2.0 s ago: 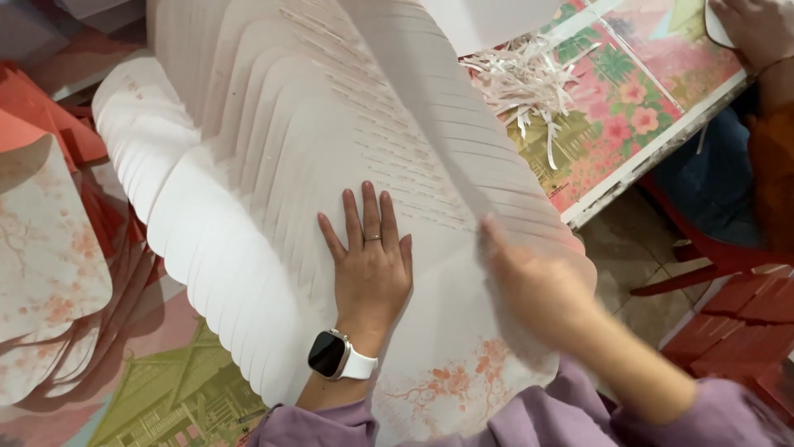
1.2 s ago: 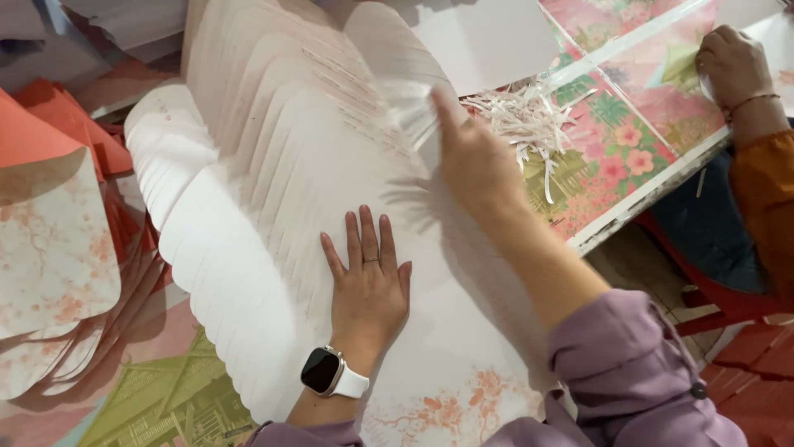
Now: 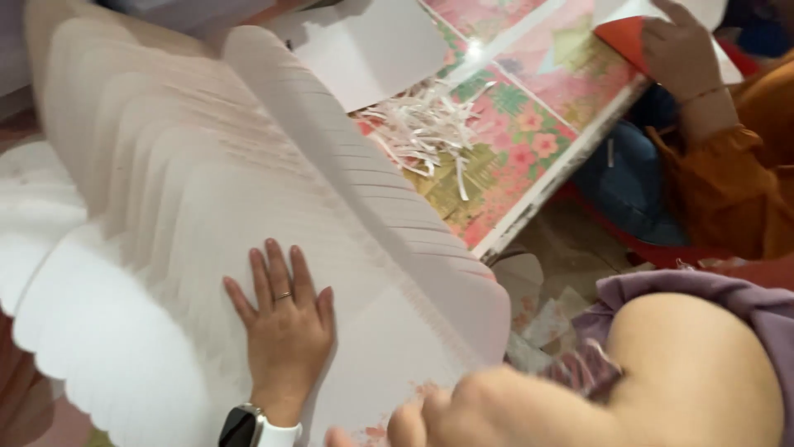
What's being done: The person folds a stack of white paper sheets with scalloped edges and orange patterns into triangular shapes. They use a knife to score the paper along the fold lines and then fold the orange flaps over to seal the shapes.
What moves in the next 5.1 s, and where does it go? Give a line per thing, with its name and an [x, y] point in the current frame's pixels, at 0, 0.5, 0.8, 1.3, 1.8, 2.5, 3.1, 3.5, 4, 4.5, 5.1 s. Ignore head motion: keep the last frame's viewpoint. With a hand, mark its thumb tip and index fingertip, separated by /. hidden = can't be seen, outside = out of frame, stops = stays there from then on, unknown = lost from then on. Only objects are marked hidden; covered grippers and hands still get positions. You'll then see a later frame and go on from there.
knife with dark patterned handle: hidden hidden hidden hidden hidden hidden [320, 113] [291, 148] hidden hidden [462, 151]
bunch of thin white paper strips: hidden hidden hidden [257, 163] [225, 118] hidden hidden hidden hidden hidden hidden
right hand: [427, 411]/[349, 416] [320, 429]/[219, 415] [274, 341]/[208, 291] [289, 193]/[267, 148] [257, 136]/[234, 104] [367, 29]/[359, 30] [316, 124]/[320, 120] [286, 167]/[289, 152] [284, 161]/[294, 145] [341, 93]/[336, 75] [355, 347]/[337, 331]

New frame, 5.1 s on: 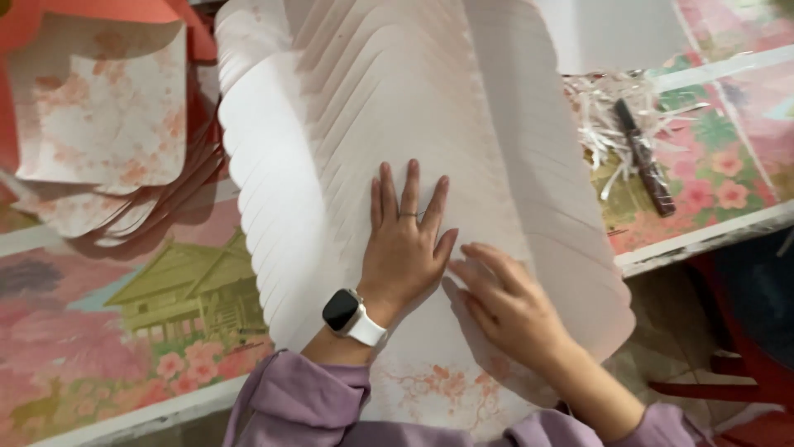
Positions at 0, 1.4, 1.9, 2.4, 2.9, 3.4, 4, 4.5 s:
orange and white floral envelope: [434, 333] [453, 329] [453, 335] [451, 334] [446, 332] [447, 335] [449, 341] [455, 343]
left hand: [450, 227]/[443, 179] [351, 310]/[352, 303] [353, 307]/[358, 312] [354, 310]/[361, 310] [338, 330]/[330, 323] [364, 359]/[353, 321] [387, 365]/[364, 326] [386, 352]/[373, 302]
right hand: [468, 285]/[460, 262] [542, 255]/[534, 256] [619, 301]/[617, 281] [563, 306]/[545, 274] [538, 299]/[526, 274] [531, 306]/[523, 277] [533, 301]/[517, 276] [527, 294]/[514, 248]

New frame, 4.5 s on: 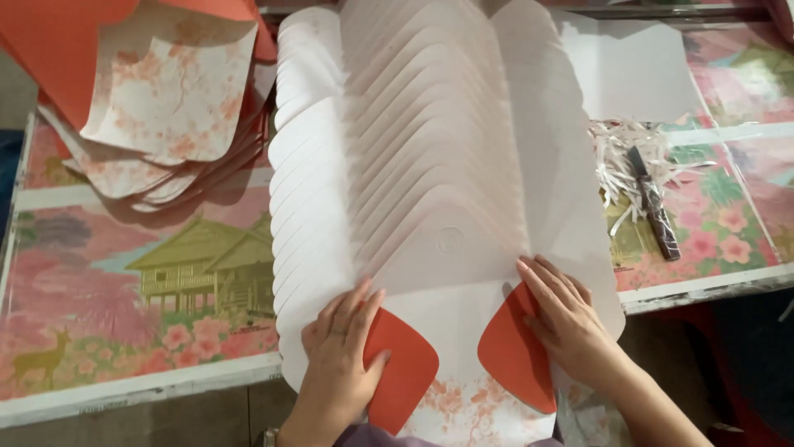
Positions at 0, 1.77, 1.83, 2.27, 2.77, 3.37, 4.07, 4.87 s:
orange and white floral envelope: [457, 350] [445, 323] [419, 320] [266, 302] [113, 283] [111, 274] stops
right hand: [530, 315]/[522, 267] [502, 348]/[519, 312] [520, 337]/[526, 305] [496, 329]/[496, 309] [484, 327]/[476, 310] [532, 296]/[525, 275] [521, 265]/[527, 246] [549, 269]/[539, 261]

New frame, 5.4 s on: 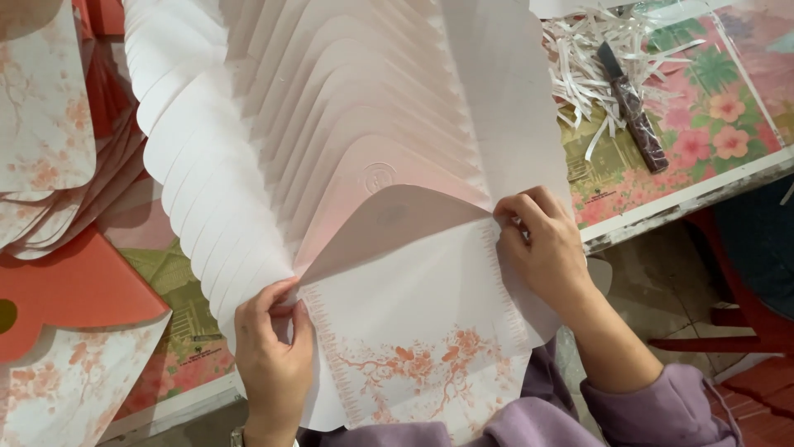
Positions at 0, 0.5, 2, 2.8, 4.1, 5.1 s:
left hand: [297, 305]/[289, 284] [301, 300]/[305, 304] [254, 404]/[256, 360] [350, 341]/[321, 302] [339, 332]/[317, 310] [334, 327]/[316, 268]
right hand: [514, 225]/[498, 217] [514, 243]/[499, 225] [503, 264]/[488, 237] [502, 261]/[485, 241] [490, 263]/[483, 243] [486, 259]/[463, 208]

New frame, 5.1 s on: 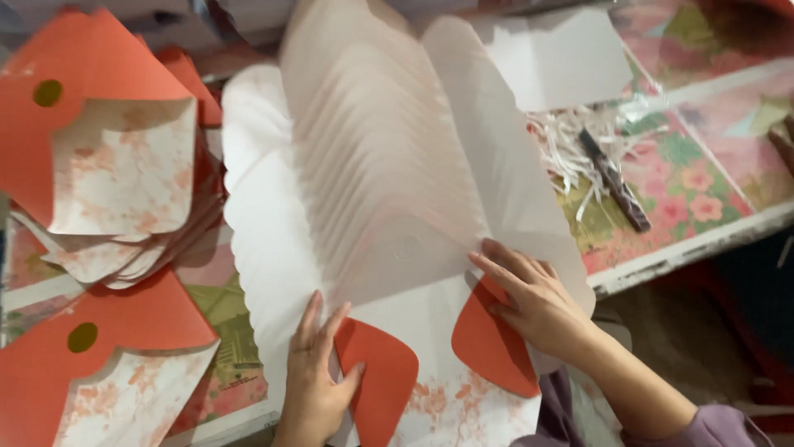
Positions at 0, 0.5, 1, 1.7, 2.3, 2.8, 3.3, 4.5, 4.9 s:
orange and white floral envelope: [434, 354] [424, 355] [429, 358] [440, 348] [377, 345] [240, 351] [107, 356] stops
orange and white floral envelope: hidden [410, 249] [410, 249] [410, 249] [410, 249] [410, 249] [410, 249] [410, 291] [505, 271]
left hand: [359, 363]/[347, 306] [407, 352]/[421, 313] [407, 358]/[428, 315] [346, 395]/[323, 347] [241, 338]/[254, 353] unknown
right hand: [495, 304]/[474, 257] [468, 346]/[439, 312] [475, 341]/[444, 311] [467, 334]/[450, 304] [473, 349]/[481, 319] [470, 329]/[458, 296] [490, 409]/[473, 364] [544, 322]/[534, 314] [706, 337]/[654, 326]

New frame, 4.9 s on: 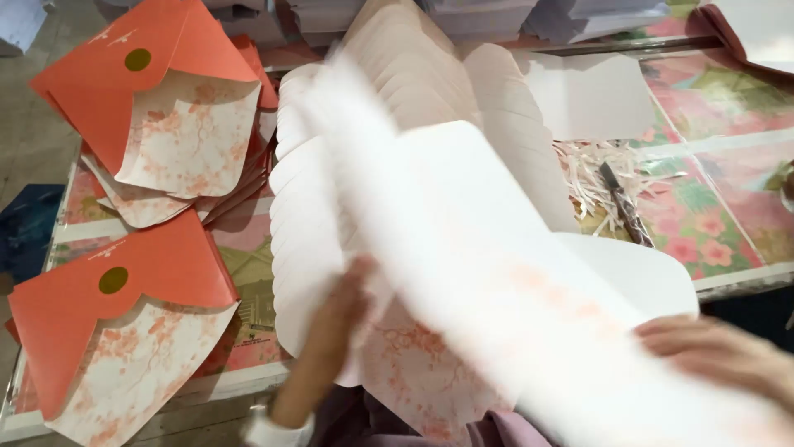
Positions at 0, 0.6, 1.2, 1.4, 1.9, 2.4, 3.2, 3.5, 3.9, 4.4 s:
orange and white floral envelope: [521, 279] [436, 339] [436, 328] [436, 327] [430, 329] [421, 331] [430, 325] [430, 329] [430, 326] [435, 324]
left hand: [358, 303]/[360, 271] [357, 301]/[369, 271] [332, 298]/[338, 306] [338, 298]/[348, 305] [339, 297]/[350, 305] [288, 367]/[309, 343] [357, 313]/[355, 299] [357, 315]/[349, 307] [361, 313]/[357, 260] [371, 315]/[393, 279]
right hand: [711, 369]/[660, 354] [526, 321]/[512, 297] [515, 274]/[507, 266] [518, 282]/[507, 267] [522, 313]/[512, 283] [509, 307]/[501, 279] [500, 297]/[497, 284] [499, 301]/[497, 289] [496, 299]/[490, 252] [518, 303]/[475, 281]

